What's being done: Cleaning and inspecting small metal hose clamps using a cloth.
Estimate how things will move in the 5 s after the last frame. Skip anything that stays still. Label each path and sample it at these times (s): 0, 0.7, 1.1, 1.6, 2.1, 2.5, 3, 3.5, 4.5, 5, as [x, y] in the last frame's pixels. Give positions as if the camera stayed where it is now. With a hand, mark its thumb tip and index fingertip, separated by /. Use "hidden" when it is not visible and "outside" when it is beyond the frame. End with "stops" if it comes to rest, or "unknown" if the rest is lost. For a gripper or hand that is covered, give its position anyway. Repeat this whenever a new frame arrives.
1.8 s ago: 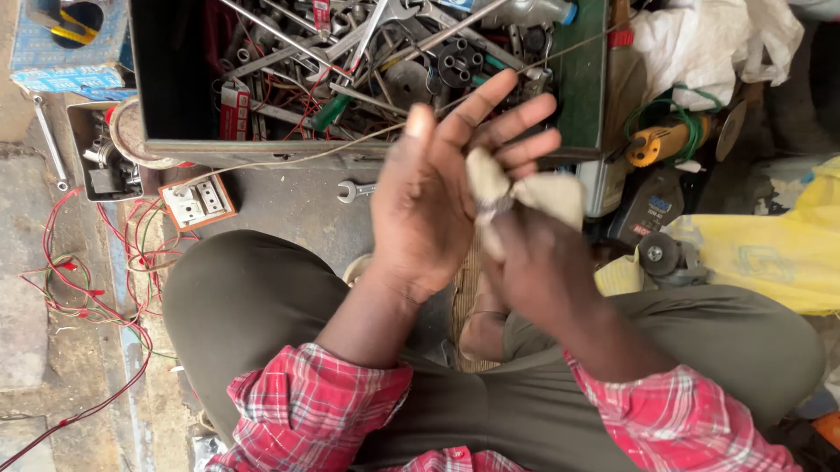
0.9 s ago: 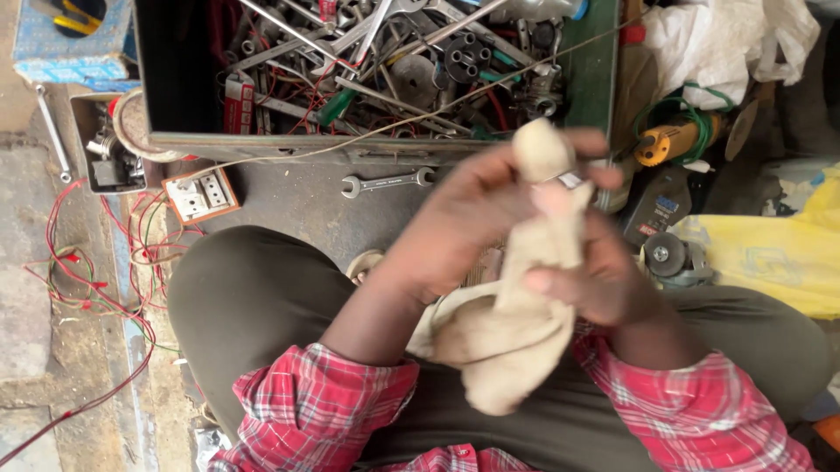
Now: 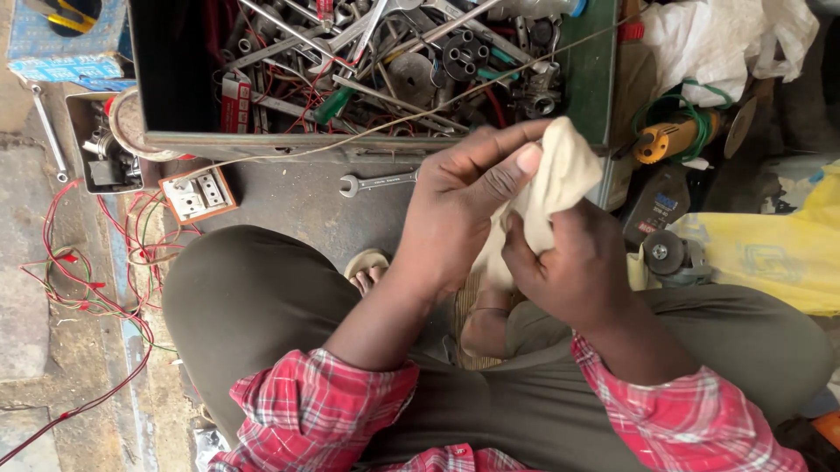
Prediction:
cream cloth rag: [551, 190] [510, 263] [547, 256] [578, 214] [596, 208] [587, 204] [551, 218] [601, 199] [710, 160] [674, 166]
small slotted metal ring clamp: [555, 159] [536, 147] [552, 162] [543, 189] [534, 217] [520, 174] hidden hidden hidden hidden
left hand: [532, 159]/[548, 137] [515, 150]/[537, 127] [534, 183]/[558, 113] [561, 186]/[529, 165] [566, 221]/[591, 153] [527, 173]/[528, 156] [535, 197]/[534, 189] [530, 200]/[522, 185] [457, 180]/[453, 174] [475, 200]/[476, 198]
right hand: [508, 221]/[530, 188] [518, 219]/[533, 204] [579, 231]/[549, 201] [555, 228]/[555, 200] [605, 175]/[588, 164] [660, 150]/[602, 142] [569, 178]/[567, 171] unknown

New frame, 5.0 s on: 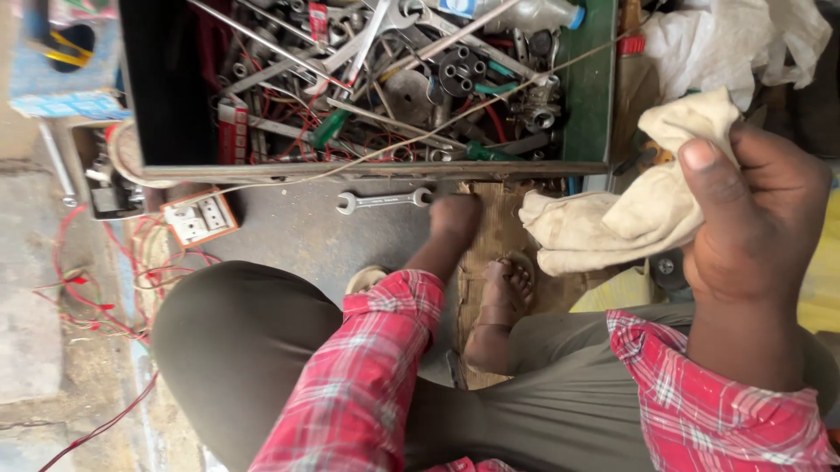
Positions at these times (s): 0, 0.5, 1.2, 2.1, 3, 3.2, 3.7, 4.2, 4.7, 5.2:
cream cloth rag: [637, 203] [628, 231] [532, 194] [529, 235] [526, 221] [543, 196] [512, 212] [508, 223] [517, 234] [516, 283]
small slotted metal ring clamp: hidden hidden [508, 214] [540, 190] [538, 184] [521, 187] [488, 178] [494, 204] [500, 230] [506, 256]
left hand: [468, 216]/[470, 213] [479, 238]/[475, 217] [487, 234]/[489, 215] [213, 301]/[89, 210] [502, 230]/[492, 199] [495, 195]/[509, 186] [481, 163]/[487, 156] [509, 226]/[514, 208] [505, 223]/[510, 208] [521, 230]/[526, 232]
right hand: [698, 149]/[679, 139] [729, 178]/[702, 156] [528, 214]/[529, 207] [534, 193]/[532, 180] [533, 180]/[539, 165] [535, 170]/[549, 161] [521, 196]/[527, 179] [551, 160]/[521, 137] [517, 235]/[509, 209] [540, 283]/[522, 270]

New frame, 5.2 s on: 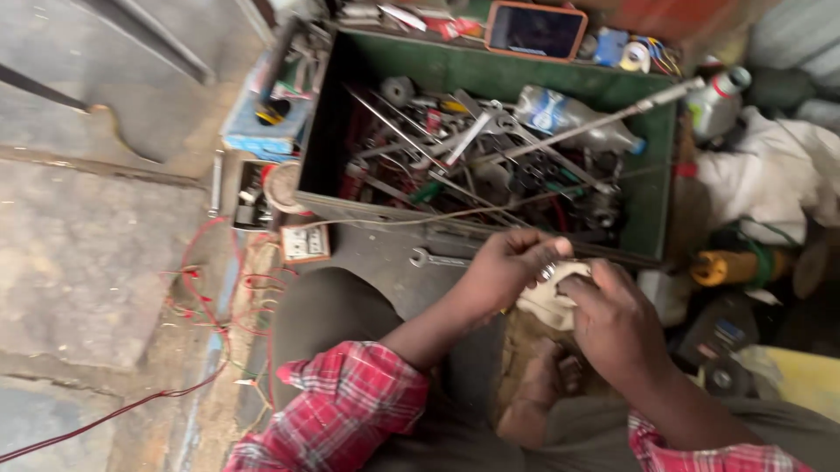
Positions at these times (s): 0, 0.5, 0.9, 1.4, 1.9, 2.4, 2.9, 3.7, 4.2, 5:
cream cloth rag: [554, 295] [582, 337] [604, 262] [538, 327] [573, 329] [607, 258] [589, 288] [560, 337] [596, 259] [580, 286]
small slotted metal ring clamp: [547, 271] [565, 251] [562, 280] [566, 291] [587, 280] [577, 275] [579, 242] [581, 252] [584, 254] [589, 259]
left hand: [563, 247]/[567, 257] [559, 262]/[572, 239] [568, 272]/[565, 270] [569, 286]/[563, 278] [569, 287]/[575, 276] [565, 294]/[563, 276] [574, 260]/[569, 236] [568, 277]/[583, 245] [584, 263]/[579, 278] [577, 268]/[588, 246]
right hand: [575, 298]/[561, 283] [656, 259]/[597, 259] [585, 277]/[591, 262] [586, 285]/[600, 281] [586, 287]/[574, 282] [582, 282]/[585, 281] [585, 256]/[584, 248] [616, 270]/[595, 254] [577, 288]/[601, 279] [576, 278]/[595, 264]

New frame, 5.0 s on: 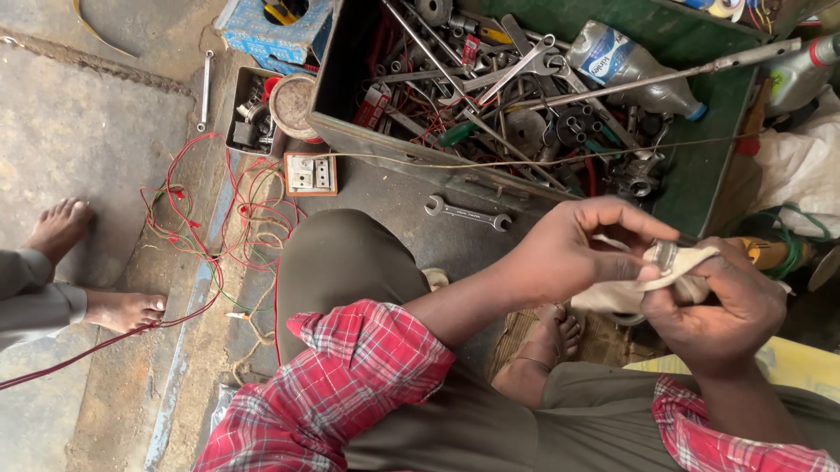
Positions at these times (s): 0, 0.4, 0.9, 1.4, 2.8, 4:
cream cloth rag: [643, 282] [649, 289] [642, 288] [613, 294] [806, 319] [822, 342]
small slotted metal ring clamp: [664, 254] [660, 262] [664, 256] [648, 247] hidden hidden
left hand: [652, 263]/[667, 240] [658, 274]/[669, 250] [651, 263]/[669, 237] [626, 259]/[660, 230] [564, 108]/[561, 118] [567, 198]/[576, 203]
right hand: [642, 273]/[666, 260] [644, 277]/[664, 260] [650, 274]/[663, 257] [620, 289]/[615, 254] outside outside

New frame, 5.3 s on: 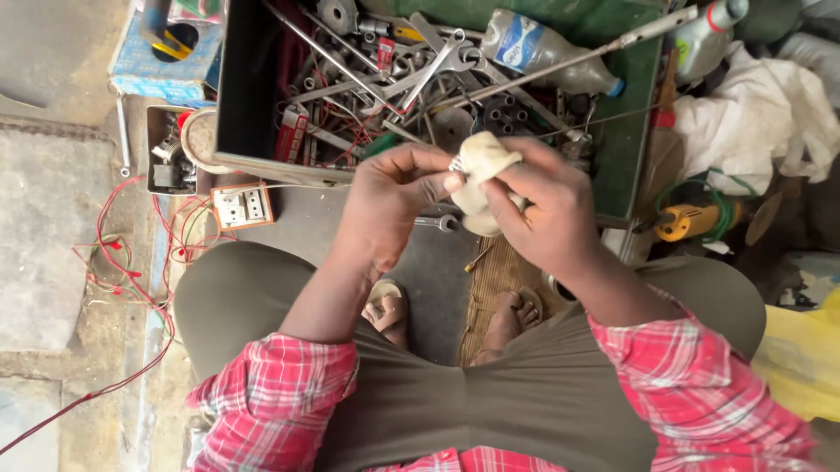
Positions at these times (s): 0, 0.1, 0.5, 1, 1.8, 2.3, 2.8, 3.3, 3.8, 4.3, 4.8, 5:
cream cloth rag: [482, 177] [478, 188] [479, 226] [478, 227] [478, 223] [492, 231] [485, 230] [471, 227] [459, 222] [460, 225] [468, 222] [465, 228]
small slotted metal ring clamp: [458, 164] [464, 173] [485, 191] [488, 195] [493, 189] [505, 195] [501, 195] [486, 194] [468, 196] [473, 196] stops
left hand: [453, 179]/[454, 158] [461, 184]/[461, 171] [482, 204]/[479, 190] [479, 210]/[485, 189] [486, 201]/[489, 188] [491, 212]/[498, 198] [490, 205]/[493, 193] [477, 208]/[479, 196] [465, 211]/[471, 181] [472, 211]/[476, 180] [472, 211]/[479, 182] [467, 216]/[482, 184]
right hand: [484, 183]/[480, 158] [483, 187]/[486, 164] [496, 199]/[496, 189] [488, 196]/[484, 197] [486, 194]/[493, 188] [504, 203]/[495, 196] [494, 197]/[488, 183] [490, 197]/[497, 198] [479, 195]/[487, 187] [483, 192]/[492, 186] [488, 194]/[494, 188] [482, 201]/[488, 194]

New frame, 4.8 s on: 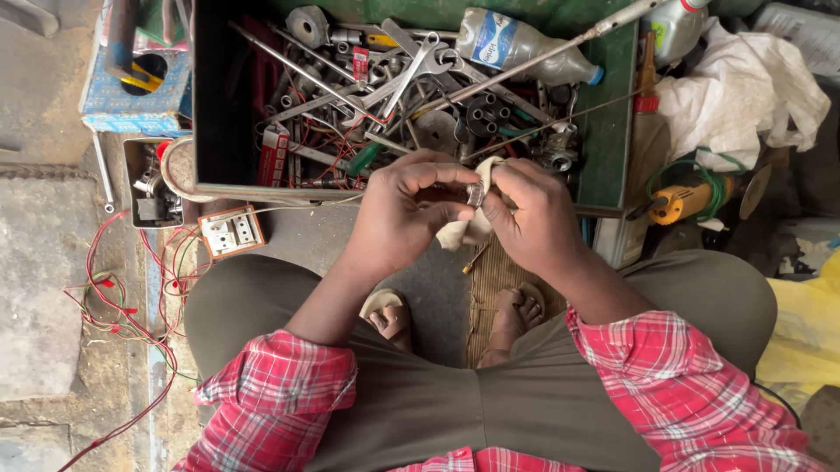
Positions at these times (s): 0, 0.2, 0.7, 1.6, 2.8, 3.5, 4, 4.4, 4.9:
cream cloth rag: [465, 223] [462, 229] [471, 231] [480, 223] [485, 198] [465, 221] [450, 257] [447, 298] [470, 253]
small slotted metal ring clamp: [474, 195] [472, 201] [481, 197] [489, 195] [468, 167] [463, 169] [468, 207] [475, 181] [472, 182]
left hand: [468, 212]/[475, 181] [462, 217]/[477, 183] [474, 216]/[487, 179] [480, 211]/[483, 180] [463, 182]/[466, 153] [455, 179]/[460, 154] [478, 189]/[460, 190] [464, 195]/[478, 158] [463, 189]/[468, 166]
right hand: [486, 193]/[491, 187] [479, 200]/[485, 193] [482, 200]/[487, 193] [501, 198]/[513, 194] [521, 182]/[506, 167] [490, 207]/[483, 197] [468, 240]/[465, 219] [466, 246]/[461, 222] [469, 238]/[454, 219]

